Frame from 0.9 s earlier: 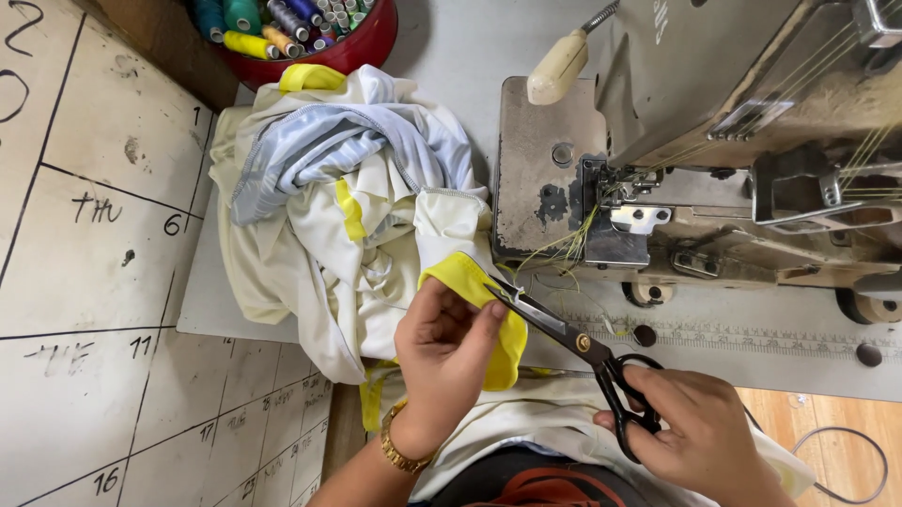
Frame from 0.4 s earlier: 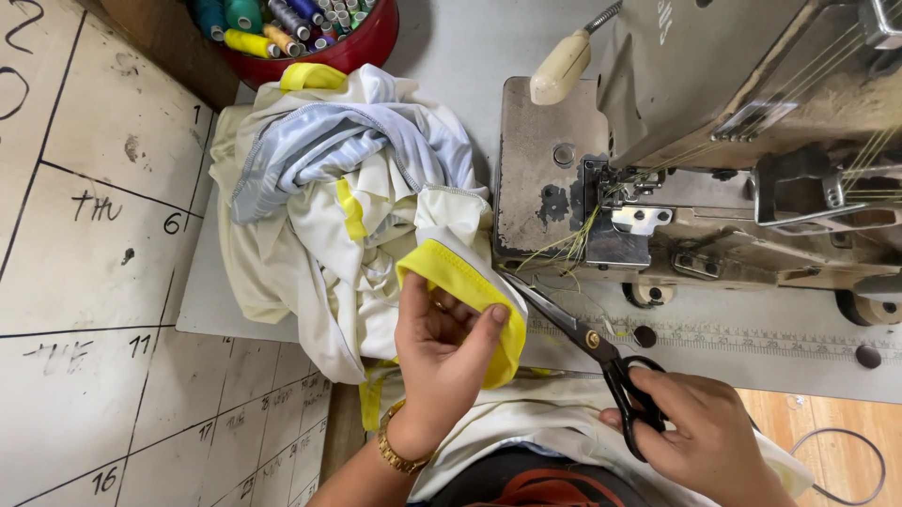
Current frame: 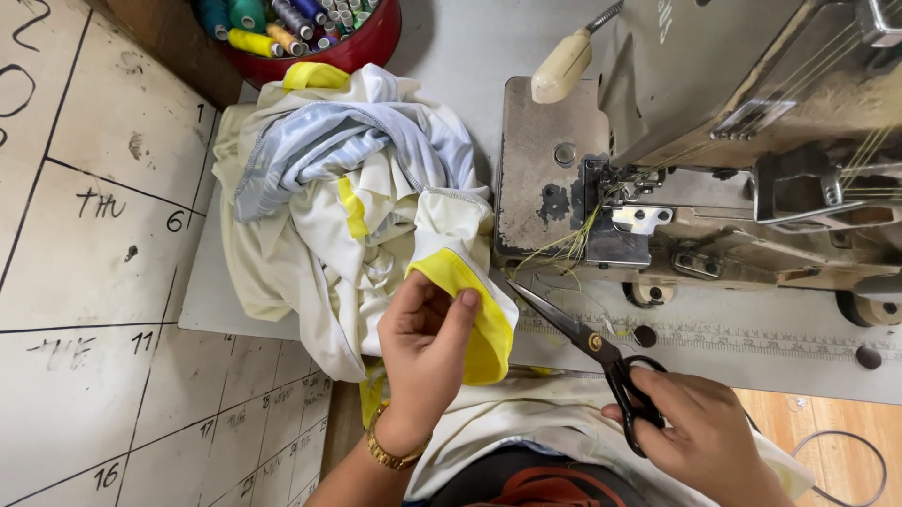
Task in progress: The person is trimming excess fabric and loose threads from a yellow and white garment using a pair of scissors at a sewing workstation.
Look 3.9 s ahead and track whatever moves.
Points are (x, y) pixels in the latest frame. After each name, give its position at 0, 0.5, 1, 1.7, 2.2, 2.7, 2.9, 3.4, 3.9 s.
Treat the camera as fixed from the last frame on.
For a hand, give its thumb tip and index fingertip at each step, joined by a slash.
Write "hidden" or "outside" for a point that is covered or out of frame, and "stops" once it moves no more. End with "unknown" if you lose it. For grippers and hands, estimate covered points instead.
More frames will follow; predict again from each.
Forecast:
left hand: (470, 293)/(464, 275) (489, 303)/(474, 293) (489, 301)/(471, 296) (508, 313)/(490, 303) (522, 322)/(501, 307) (482, 297)/(461, 293) (489, 301)/(466, 293) (497, 306)/(474, 289) (503, 311)/(461, 287)
right hand: (625, 400)/(634, 386) (593, 411)/(622, 380) (610, 407)/(625, 389) (600, 408)/(623, 383) (615, 406)/(625, 385) (637, 414)/(626, 397) (609, 412)/(626, 394) (634, 409)/(624, 391) (640, 410)/(619, 394)

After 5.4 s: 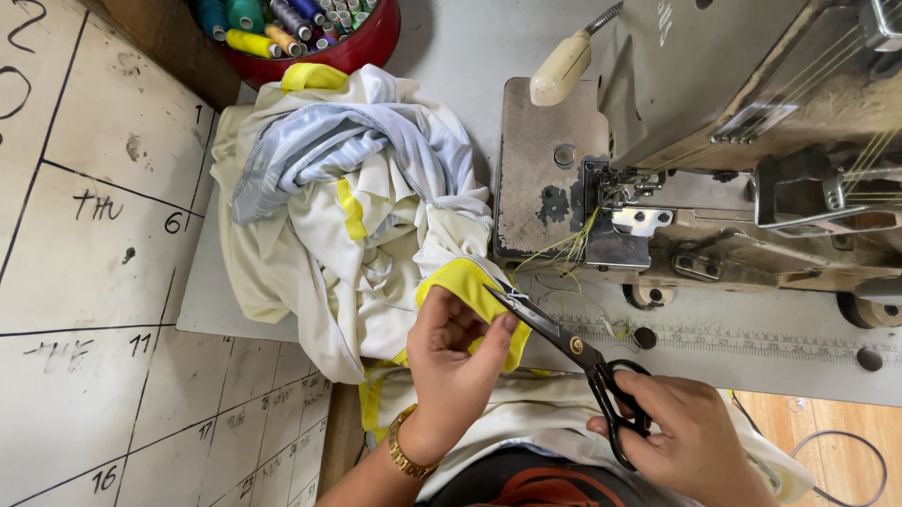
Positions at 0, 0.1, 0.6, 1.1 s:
left hand: (509, 316)/(483, 311) (509, 315)/(482, 311) (527, 329)/(488, 325) (487, 300)/(469, 292)
right hand: (608, 412)/(615, 385) (623, 411)/(615, 388) (606, 411)/(617, 385) (632, 417)/(622, 394)

